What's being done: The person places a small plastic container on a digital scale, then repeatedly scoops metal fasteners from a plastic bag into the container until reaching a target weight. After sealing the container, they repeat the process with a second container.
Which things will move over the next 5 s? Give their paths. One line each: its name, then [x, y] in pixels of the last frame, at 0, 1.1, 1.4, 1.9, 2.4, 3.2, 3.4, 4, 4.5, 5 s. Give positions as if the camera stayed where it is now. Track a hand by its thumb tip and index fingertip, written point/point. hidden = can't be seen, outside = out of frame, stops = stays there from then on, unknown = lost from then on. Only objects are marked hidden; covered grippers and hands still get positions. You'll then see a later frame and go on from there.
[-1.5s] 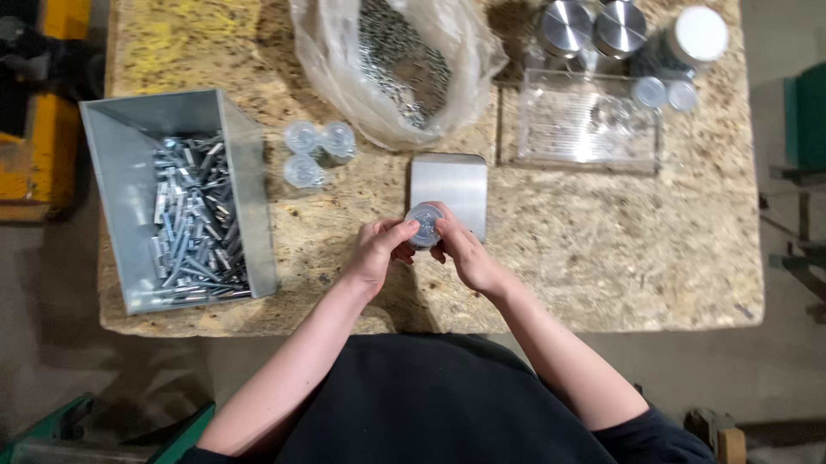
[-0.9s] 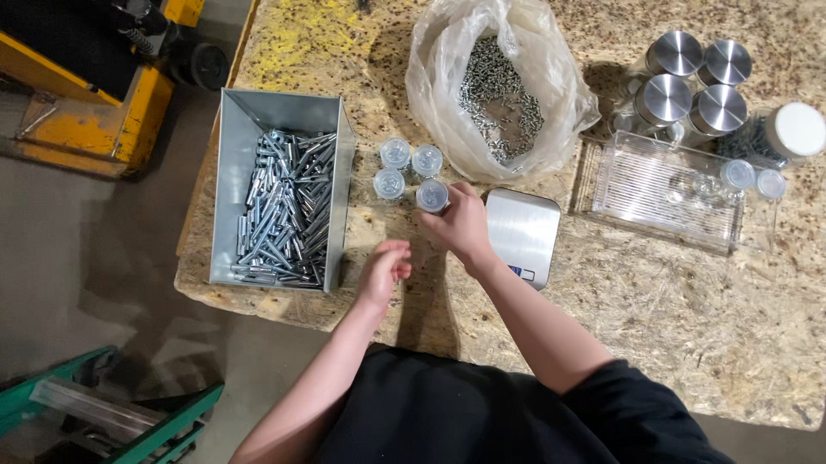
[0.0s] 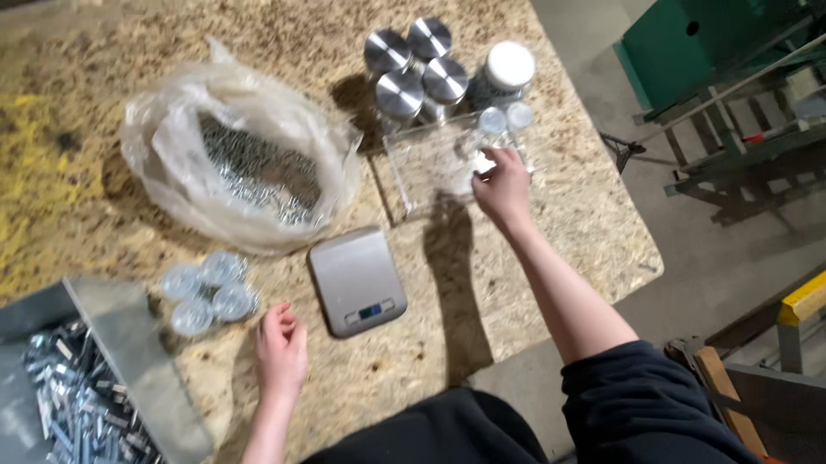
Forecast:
small clear jar: [488, 131] [440, 225] [345, 308] [344, 335] [359, 334] [357, 336] [354, 334] [355, 334] [361, 300] [371, 277]
small round translucent lid: [492, 122] [438, 221] [343, 305] [332, 333] [346, 332] [347, 332] [342, 326] [340, 332] [301, 316] [301, 323]
left hand: [299, 327]/[289, 309] [323, 316]/[310, 294] [354, 325]/[332, 285] [346, 339]/[331, 320] [350, 330]/[341, 322] [359, 339]/[349, 319] [347, 333]/[343, 318] [341, 328]/[342, 326] [308, 313]/[300, 290] [320, 332]/[295, 307]
right hand: [474, 176]/[476, 155] [425, 235]/[444, 202] [354, 326]/[345, 285] [339, 354]/[332, 298] [356, 358]/[354, 324] [354, 347]/[355, 336] [348, 358]/[359, 343] [344, 358]/[355, 342] [353, 329]/[358, 300] [361, 299]/[365, 261]

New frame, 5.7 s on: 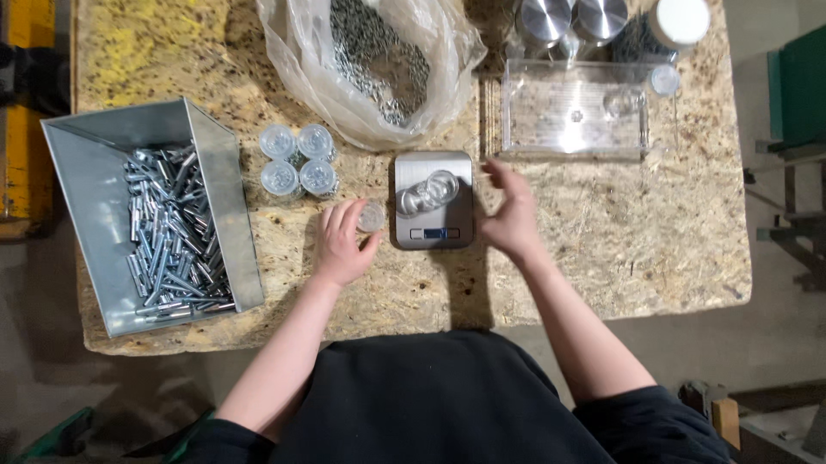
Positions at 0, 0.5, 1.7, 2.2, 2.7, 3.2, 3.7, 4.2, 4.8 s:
handful of small screws: hidden hidden hidden hidden hidden [387, 51] [407, 54] [446, 180] [437, 191]
left hand: [381, 234]/[369, 202] [378, 233]/[369, 203] [374, 233]/[363, 204] [366, 228]/[360, 199] [370, 230]/[361, 202] stops
right hand: [471, 216]/[483, 162] [504, 234]/[510, 187] [402, 38]/[387, 21] [367, 63]/[358, 24] [382, 69]/[374, 66] [394, 61]/[382, 54] [416, 56]/[392, 58] [442, 189]/[431, 174] [447, 196]/[448, 195]

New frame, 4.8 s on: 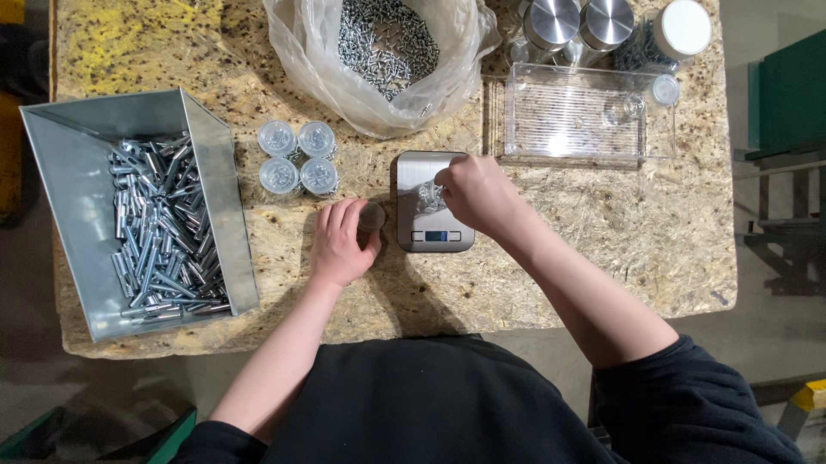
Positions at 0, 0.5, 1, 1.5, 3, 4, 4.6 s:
handful of small screws: hidden hidden hidden hidden [399, 62] [441, 188] [442, 188]
left hand: [373, 237]/[365, 204] [372, 238]/[366, 205] [375, 236]/[367, 205] [373, 234]/[366, 202] [359, 223]/[360, 203] [375, 234]/[368, 203] [373, 236]/[367, 204]
right hand: [452, 198]/[452, 197] [438, 200]/[441, 198] [444, 194]/[439, 190] [404, 76]/[398, 74] [417, 60]/[393, 72] [452, 188]/[451, 192] [445, 195]/[444, 193]

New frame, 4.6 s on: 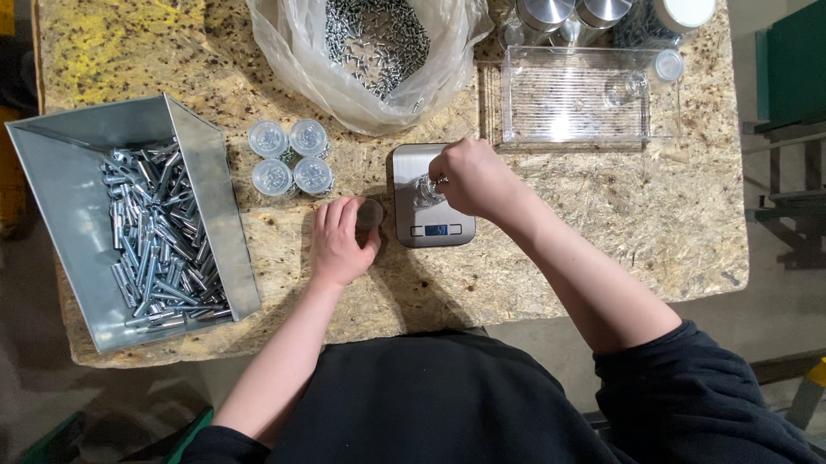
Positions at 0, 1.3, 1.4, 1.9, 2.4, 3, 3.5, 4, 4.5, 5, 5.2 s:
handful of small screws: hidden hidden hidden hidden hidden hidden hidden hidden [375, 98] [386, 70] [404, 59]
left hand: [371, 234]/[363, 202] [405, 180]/[405, 164] [409, 177]/[407, 167] [426, 163]/[424, 168] [427, 171]/[426, 171] [383, 219]/[380, 192] [371, 226]/[369, 200] [369, 233]/[367, 208] [371, 228]/[369, 204] [372, 226]/[370, 200] [373, 223]/[370, 197]
right hand: [443, 189]/[441, 187] [481, 191]/[480, 183] [486, 210]/[483, 201] [461, 227]/[466, 225] [471, 213]/[474, 214] [453, 169]/[455, 168] [394, 62]/[384, 51] [371, 90]/[356, 78] [392, 103]/[382, 106] [391, 77]/[384, 77] [411, 65]/[388, 67]

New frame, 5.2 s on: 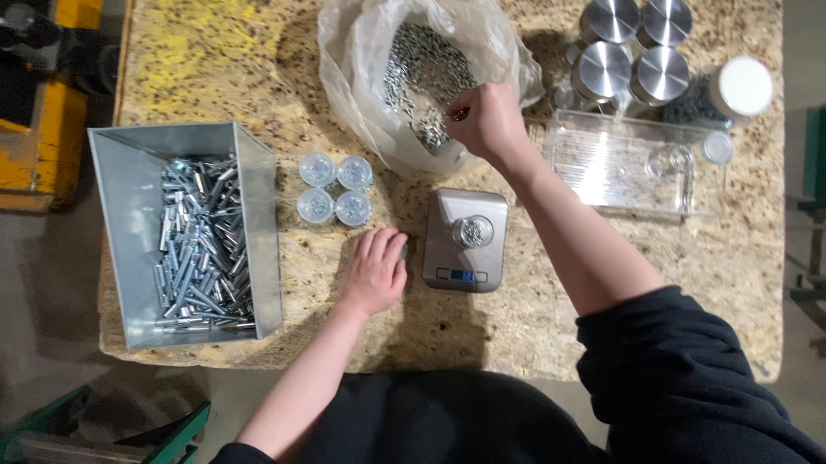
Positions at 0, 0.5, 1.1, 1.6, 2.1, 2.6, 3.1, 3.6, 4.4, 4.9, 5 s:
handful of small screws: [458, 115] [495, 215] [476, 233] [471, 234] [488, 232] hidden hidden hidden hidden hidden hidden
handful of small screws: hidden hidden hidden hidden hidden hidden hidden hidden [466, 104] [488, 224] [482, 237]
right hand: [464, 121]/[442, 120] [483, 222]/[479, 213] [477, 241]/[476, 240] [471, 241]/[473, 241] [477, 242]/[481, 241] [444, 129]/[438, 119] [411, 90]/[405, 34] [401, 98]/[401, 91] [467, 110]/[453, 107] [481, 223]/[472, 213] [475, 240]/[463, 231]

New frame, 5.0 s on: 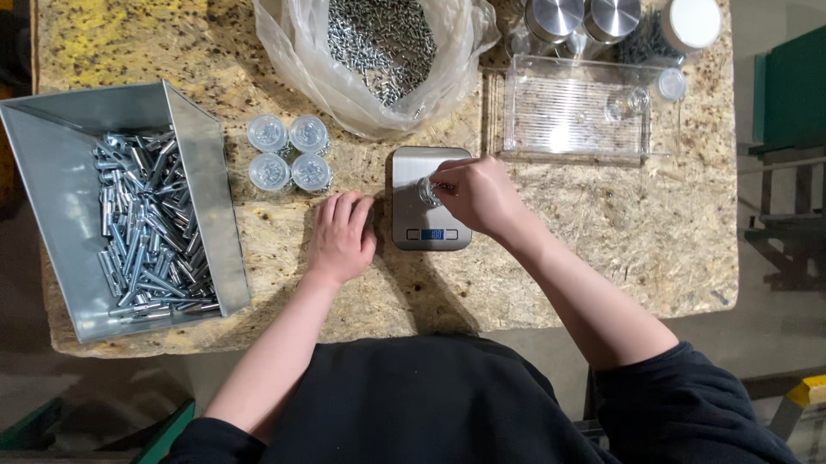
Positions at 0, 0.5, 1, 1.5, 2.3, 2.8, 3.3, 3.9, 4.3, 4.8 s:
handful of small screws: hidden hidden hidden hidden hidden hidden hidden [375, 62] [397, 50] [450, 180]
right hand: [438, 192]/[425, 184] [443, 202]/[436, 196] [447, 199]/[436, 193] [474, 220]/[470, 207] [451, 189]/[450, 186] [393, 77]/[383, 60] [365, 75]/[349, 55] [390, 68]/[377, 71] [410, 46]/[388, 62] [440, 190]/[435, 187]

